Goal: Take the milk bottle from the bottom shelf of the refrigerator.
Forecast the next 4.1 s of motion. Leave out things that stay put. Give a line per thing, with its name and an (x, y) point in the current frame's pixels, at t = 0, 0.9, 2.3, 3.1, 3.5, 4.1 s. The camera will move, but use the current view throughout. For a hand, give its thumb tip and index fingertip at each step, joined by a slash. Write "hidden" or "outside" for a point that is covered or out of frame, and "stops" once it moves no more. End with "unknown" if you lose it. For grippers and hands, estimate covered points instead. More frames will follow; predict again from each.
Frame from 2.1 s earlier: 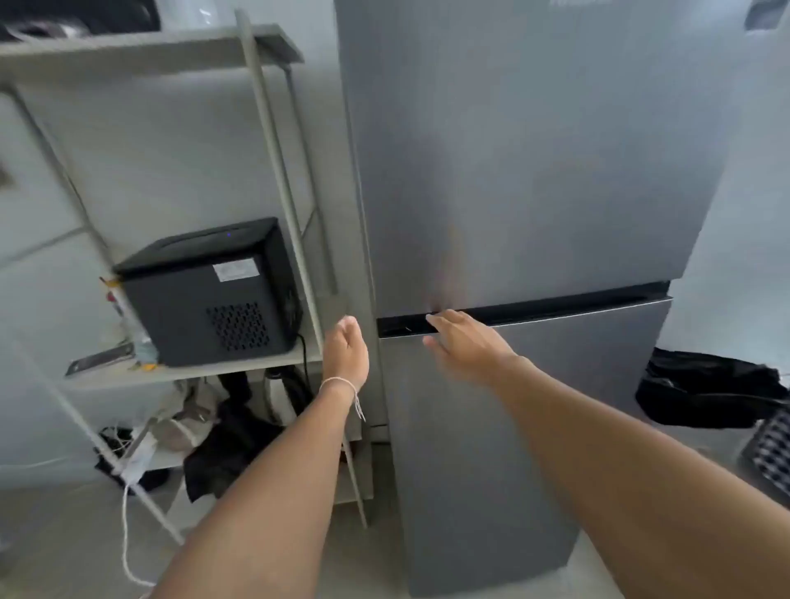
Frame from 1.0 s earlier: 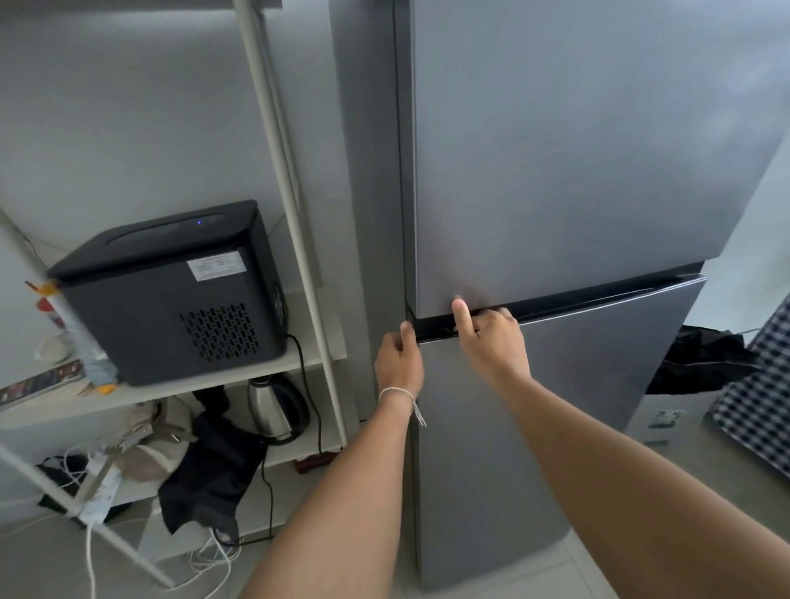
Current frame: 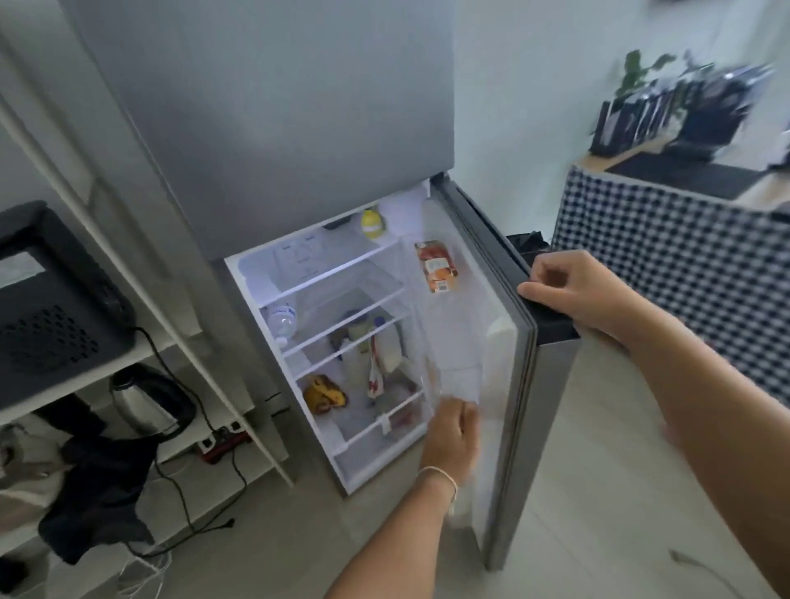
grey lower refrigerator door: (488, 358) (538, 326) (538, 326) (538, 326) (388, 379) (331, 385)
white plastic milk bottle: hidden (531, 428) (498, 447) (359, 416) (298, 417) (216, 426)
blue bottle cap: hidden (543, 413) (491, 439) (355, 353) (302, 339) (206, 352)
left hand: (469, 405)/(470, 427) (512, 396)/(512, 394) (498, 462)/(491, 439) (370, 400)/(348, 352) (321, 388)/(294, 343) (228, 400)/(206, 364)
right hand: (519, 292)/(546, 300) (592, 372)/(608, 352) (492, 458)/(504, 460) (368, 398)/(377, 393) (394, 349)/(405, 318) (319, 342)/(329, 317)

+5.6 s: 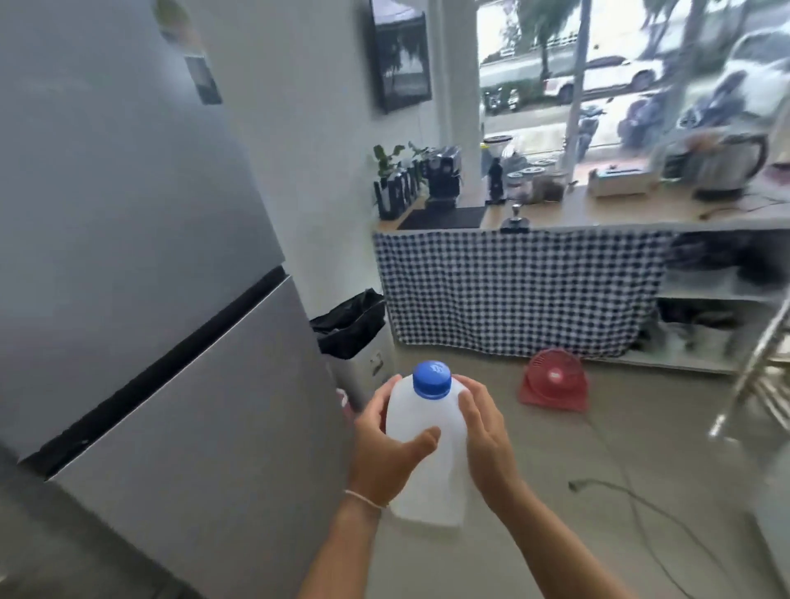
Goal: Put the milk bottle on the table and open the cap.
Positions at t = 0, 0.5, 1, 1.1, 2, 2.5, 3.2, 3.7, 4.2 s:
white plastic milk bottle: (428, 447) outside outside outside hidden hidden hidden hidden hidden
blue bottle cap: (432, 378) outside hidden hidden hidden hidden hidden hidden hidden
left hand: (435, 436)/(405, 383) outside outside unknown
right hand: (461, 395)/(444, 383) outside unknown

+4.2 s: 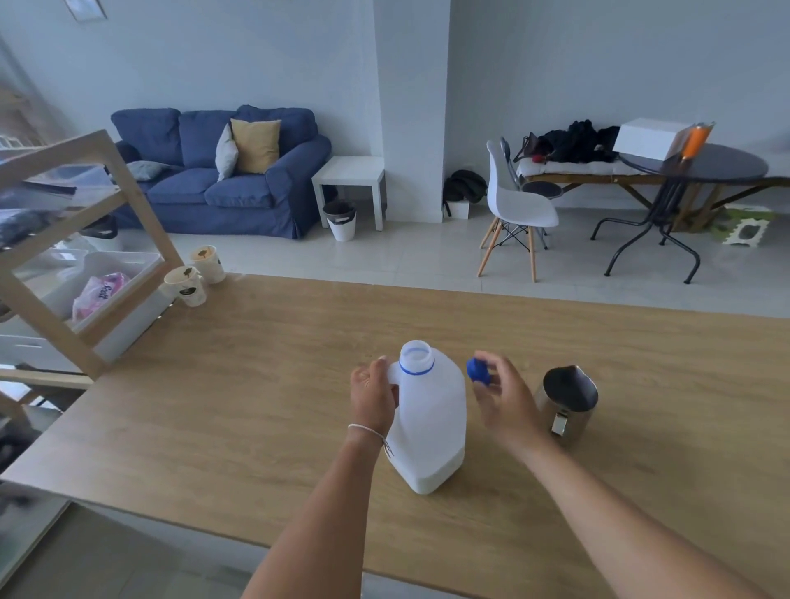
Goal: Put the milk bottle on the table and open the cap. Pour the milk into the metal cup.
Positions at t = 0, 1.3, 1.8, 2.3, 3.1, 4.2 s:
white plastic milk bottle: (427, 420) (477, 439) (490, 430) (476, 422) (465, 409) (458, 404)
blue bottle cap: (478, 369) hidden hidden hidden hidden (542, 431)
metal cup: (567, 401) (567, 401) (568, 404) (555, 405) stops
left hand: (386, 365)/(375, 388) (510, 373)/(467, 401) (532, 370)/(489, 392) (537, 374)/(494, 393) (541, 376)/(505, 387) (545, 377)/(503, 379)
right hand: (478, 382)/(472, 357) (514, 422)/(489, 410) (586, 423)/(605, 398) (563, 423)/(575, 383) (561, 423)/(577, 382) (559, 428)/(578, 390)

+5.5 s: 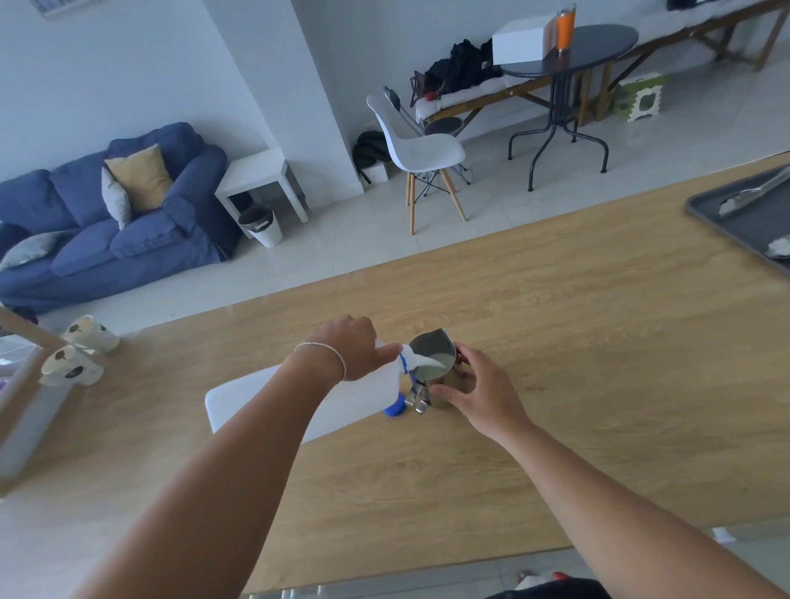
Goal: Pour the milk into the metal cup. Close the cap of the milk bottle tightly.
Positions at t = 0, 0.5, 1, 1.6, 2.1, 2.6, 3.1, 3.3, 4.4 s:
white plastic milk bottle: (311, 395) (306, 393) (305, 390) (302, 385) (301, 380) (301, 376) (308, 383) (325, 393) (274, 432)
metal cup: (436, 366) (435, 367) (435, 366) (434, 366) (433, 366) (433, 366) (434, 367) (434, 366) (402, 374)
left hand: (396, 341)/(359, 354) (393, 339)/(355, 355) (393, 339)/(354, 354) (392, 335)/(354, 347) (392, 334)/(355, 342) (396, 331)/(359, 334) (390, 324)/(351, 340) (381, 331)/(344, 362) (220, 405)/(226, 442)
right hand: (430, 386)/(447, 344) (431, 387)/(449, 344) (431, 387)/(450, 344) (430, 387)/(448, 344) (430, 388)/(448, 345) (430, 387)/(449, 344) (431, 388)/(448, 345) (431, 388)/(446, 345) (398, 426)/(383, 406)

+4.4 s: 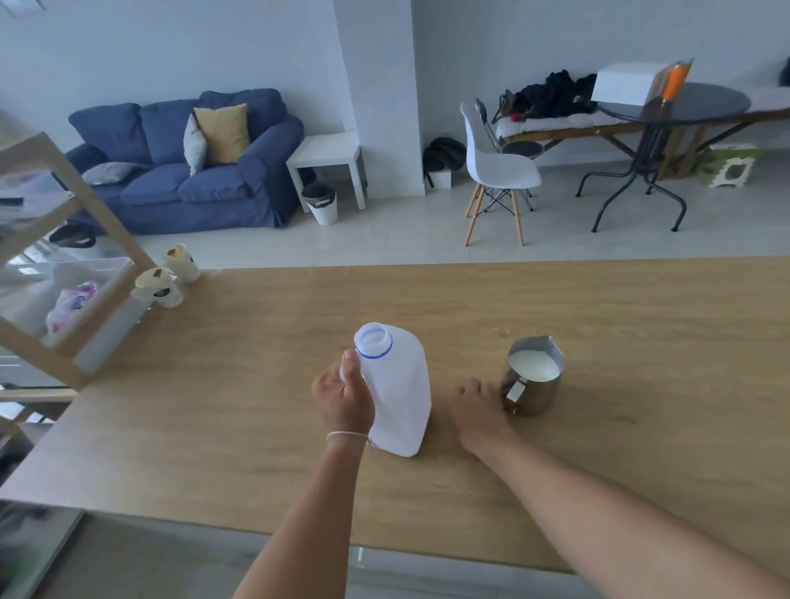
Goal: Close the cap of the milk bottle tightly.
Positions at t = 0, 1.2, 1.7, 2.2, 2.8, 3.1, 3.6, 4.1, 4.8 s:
white plastic milk bottle: (393, 390) (396, 396) (391, 390) (393, 391) (392, 390) (393, 386) (402, 363) (406, 333) (403, 329)
blue bottle cap: hidden (369, 332) (368, 331) (369, 328) (368, 332) (375, 330) (386, 304) (394, 273) (393, 273)
left hand: (349, 352)/(345, 388) (349, 349)/(355, 389) (343, 342)/(355, 382) (343, 345)/(355, 383) (345, 346)/(359, 383) (346, 341)/(369, 349) (369, 337)/(356, 298) (385, 320)/(369, 276) (431, 410)/(420, 372)
right hand: (479, 420)/(464, 397) (345, 349)/(381, 328) (364, 341)/(358, 305) (346, 342)/(369, 321) (353, 343)/(366, 313) (372, 376)/(383, 315) (388, 347)/(401, 294) (406, 311)/(415, 269) (436, 424)/(457, 378)

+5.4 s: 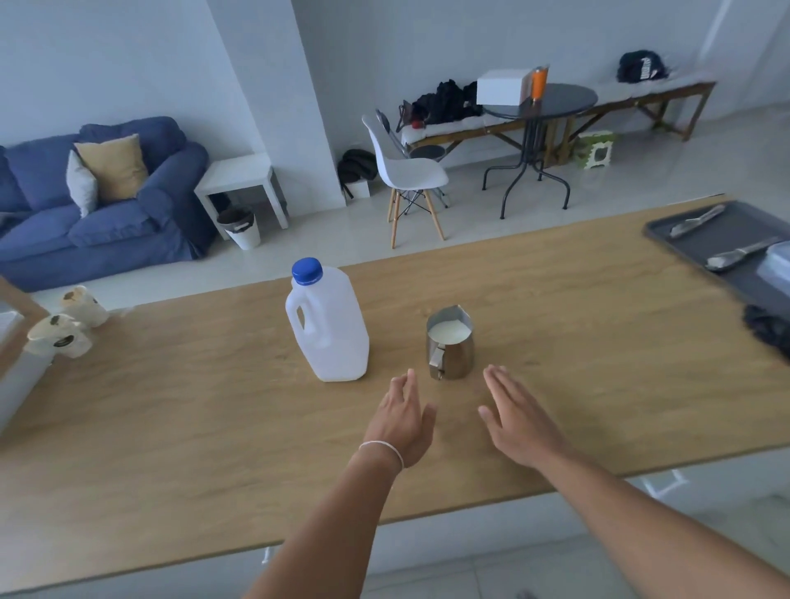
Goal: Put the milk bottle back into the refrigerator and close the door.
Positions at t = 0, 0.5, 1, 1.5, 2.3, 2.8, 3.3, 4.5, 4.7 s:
white plastic milk bottle: (328, 325) (328, 325) (328, 325) (324, 319) (305, 367) outside hidden hidden hidden
blue bottle cap: (306, 270) (306, 270) (306, 270) (299, 267) (266, 315) outside hidden hidden hidden
left hand: (430, 402)/(408, 369) (424, 396)/(396, 368) (343, 342)/(298, 319) (351, 316)/(317, 298) (314, 360)/(296, 361) outside unknown
right hand: (483, 402)/(490, 365) (499, 387)/(501, 356) (378, 310)/(381, 274) (320, 294)/(326, 274) (279, 353)/(287, 328) outside unknown

